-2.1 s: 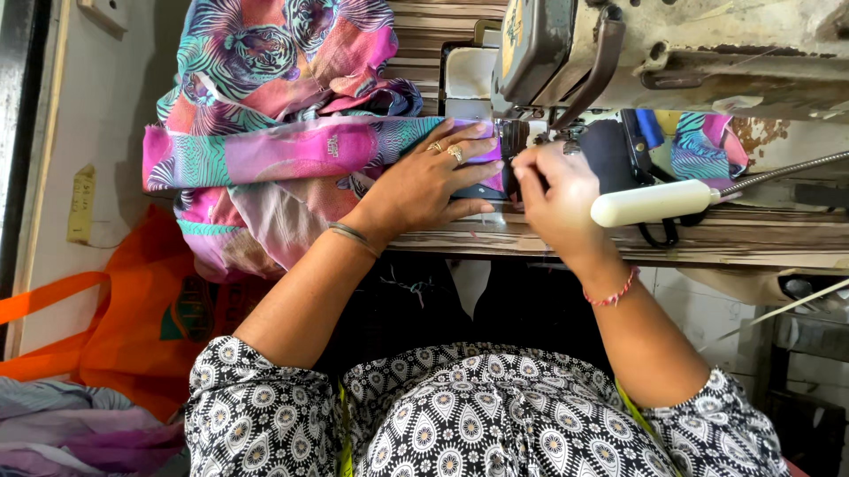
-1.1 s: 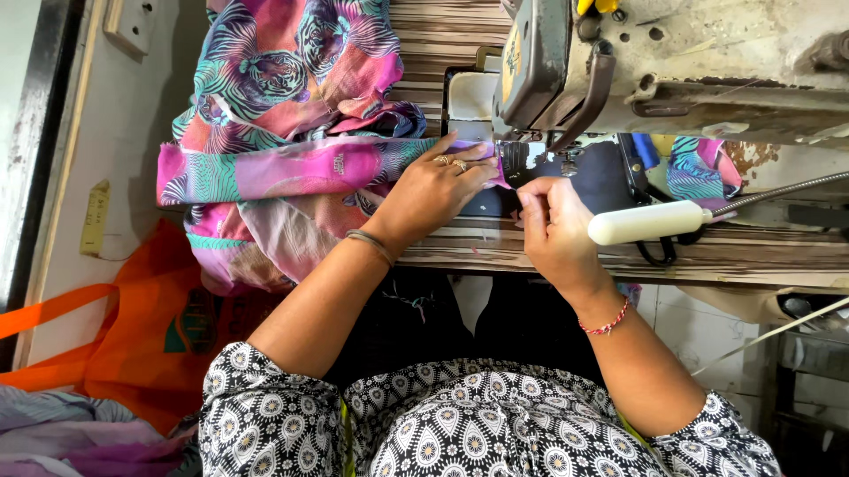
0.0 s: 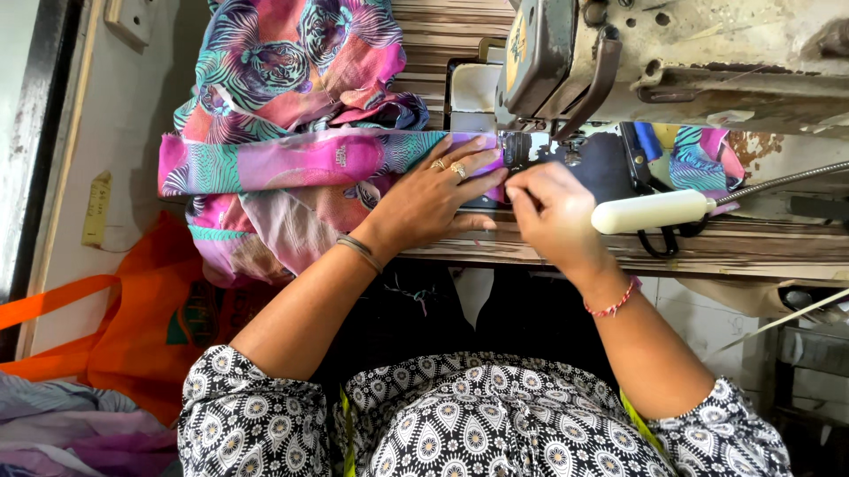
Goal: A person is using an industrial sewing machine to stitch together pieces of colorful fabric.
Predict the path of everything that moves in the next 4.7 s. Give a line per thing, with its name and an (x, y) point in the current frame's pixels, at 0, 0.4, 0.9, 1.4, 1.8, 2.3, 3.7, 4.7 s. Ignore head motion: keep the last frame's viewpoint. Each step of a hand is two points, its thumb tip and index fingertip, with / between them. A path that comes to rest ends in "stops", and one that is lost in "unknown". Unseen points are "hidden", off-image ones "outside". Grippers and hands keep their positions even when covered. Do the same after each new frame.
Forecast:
left hand: (499, 229)/(504, 176) (495, 233)/(502, 176) (496, 236)/(505, 175) (498, 232)/(505, 175) (496, 231)/(505, 175) (496, 227)/(505, 173) (496, 219)/(507, 169) (495, 195)/(497, 180)
right hand: (511, 188)/(508, 188) (516, 125)/(524, 127) (513, 124)/(520, 125) (519, 121)/(525, 122) (520, 115)/(526, 117) (522, 117)/(526, 117) (539, 161)/(519, 154) (522, 189)/(503, 189)

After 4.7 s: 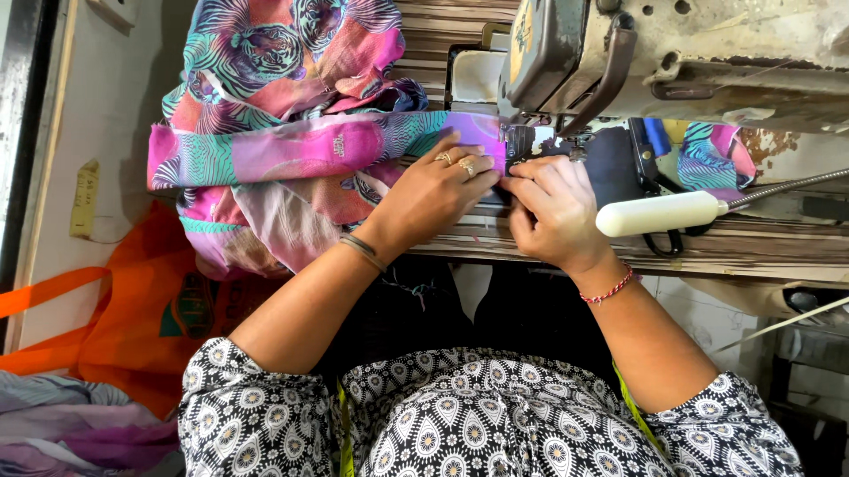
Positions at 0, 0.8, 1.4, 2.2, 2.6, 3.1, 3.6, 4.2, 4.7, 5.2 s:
left hand: (493, 190)/(496, 175) (490, 163)/(481, 167) (491, 207)/(495, 178) (493, 205)/(499, 184) (490, 199)/(501, 178) (486, 188)/(498, 168) (489, 179)/(500, 162) (488, 168)/(499, 154) (490, 164)/(497, 152) (488, 165)/(496, 147)
right hand: (520, 185)/(501, 185) (509, 175)/(511, 181) (509, 189)/(505, 192) (527, 173)/(505, 164) (525, 177)/(503, 176) (527, 173)/(506, 168) stops

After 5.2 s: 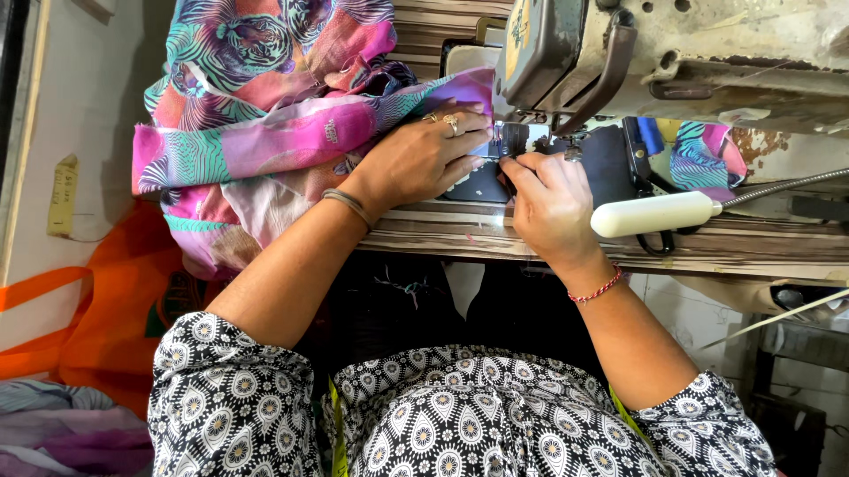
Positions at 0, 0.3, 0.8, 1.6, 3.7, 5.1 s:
pink, purple and teal fabric strip: (324, 131) (322, 132) (322, 133) (322, 132) (324, 130) (304, 120)
left hand: (484, 160)/(492, 142) (485, 161)/(492, 140) (485, 160)/(494, 136) (484, 164)/(492, 134) (486, 167)/(492, 133) (397, 111)/(402, 120)

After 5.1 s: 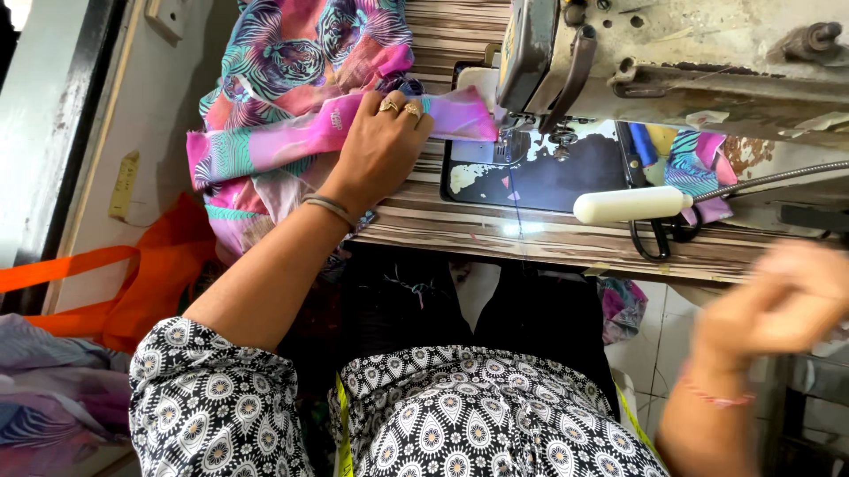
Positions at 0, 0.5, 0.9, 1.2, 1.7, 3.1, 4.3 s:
pink, purple and teal fabric strip: (332, 123) (343, 177) (481, 273) (482, 264) (481, 261) stops
left hand: (412, 118)/(417, 126) (363, 179)/(367, 179) (465, 313)/(470, 299) (495, 218)/(489, 210) (489, 178)/(493, 167) (488, 197)/(499, 172) (491, 192)/(500, 169)
right hand: (829, 249)/(829, 243) (570, 149)/(582, 131) (498, 196)/(518, 175) (494, 203)/(518, 178) (491, 205)/(518, 178) (532, 114)/(542, 126) (533, 115)/(540, 117)

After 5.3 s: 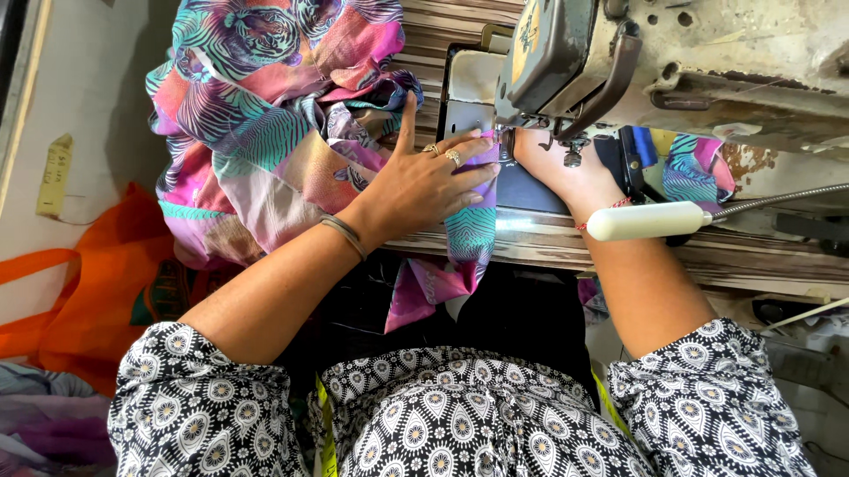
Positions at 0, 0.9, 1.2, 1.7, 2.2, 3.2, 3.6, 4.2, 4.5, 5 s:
pink, purple and teal fabric strip: (470, 268) (469, 267) (465, 267) (465, 267) (468, 265) (474, 275) (475, 281) (483, 288) (486, 277) (483, 275)
left hand: (482, 195)/(494, 172) (482, 196)/(495, 169) (480, 194)/(492, 168) (476, 200)/(494, 170) (479, 199)/(502, 171) (485, 326)/(471, 315) (481, 305)/(466, 308) (474, 189)/(491, 162) (475, 181)/(496, 150) (473, 162)/(488, 145)
right hand: (530, 114)/(533, 106) (525, 110)/(525, 97) (526, 112)/(525, 96) (527, 114)/(523, 96) (531, 157)/(558, 145) (485, 273)/(497, 252) (491, 262)/(502, 235) (492, 275)/(512, 248) (511, 196)/(519, 177) (480, 181)/(517, 157)

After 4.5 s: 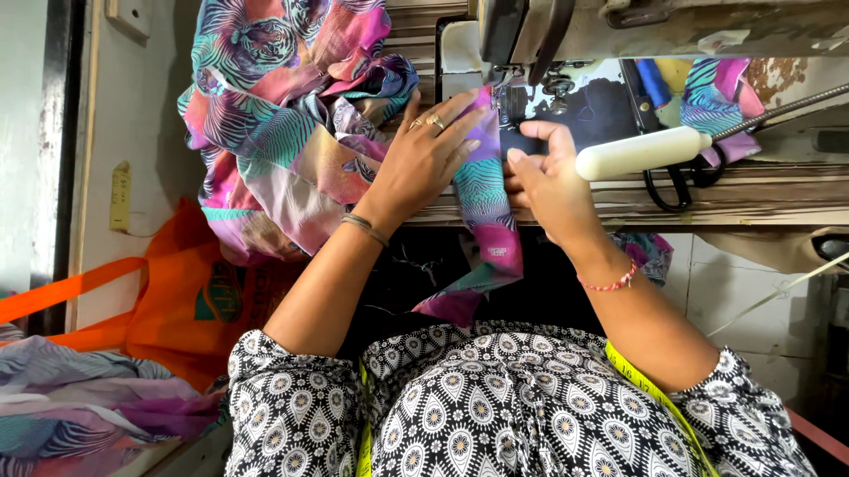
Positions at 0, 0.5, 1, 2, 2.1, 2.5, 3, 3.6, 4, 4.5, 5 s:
left hand: (473, 147)/(488, 113) (468, 128)/(481, 109) (476, 141)/(486, 109) (471, 122)/(476, 124) (468, 122)/(478, 123) (469, 127)/(482, 117) (473, 132)/(484, 110) (464, 138)/(488, 120) (479, 161)/(494, 127) stops
right hand: (511, 157)/(518, 138) (480, 148)/(516, 118) (485, 140)/(516, 113) (492, 132)/(510, 116) (505, 141)/(495, 146) (501, 137)/(509, 129) (500, 138)/(498, 157) (482, 154)/(512, 131) (492, 170)/(517, 136) (496, 171)/(516, 144) (498, 170)/(510, 156)

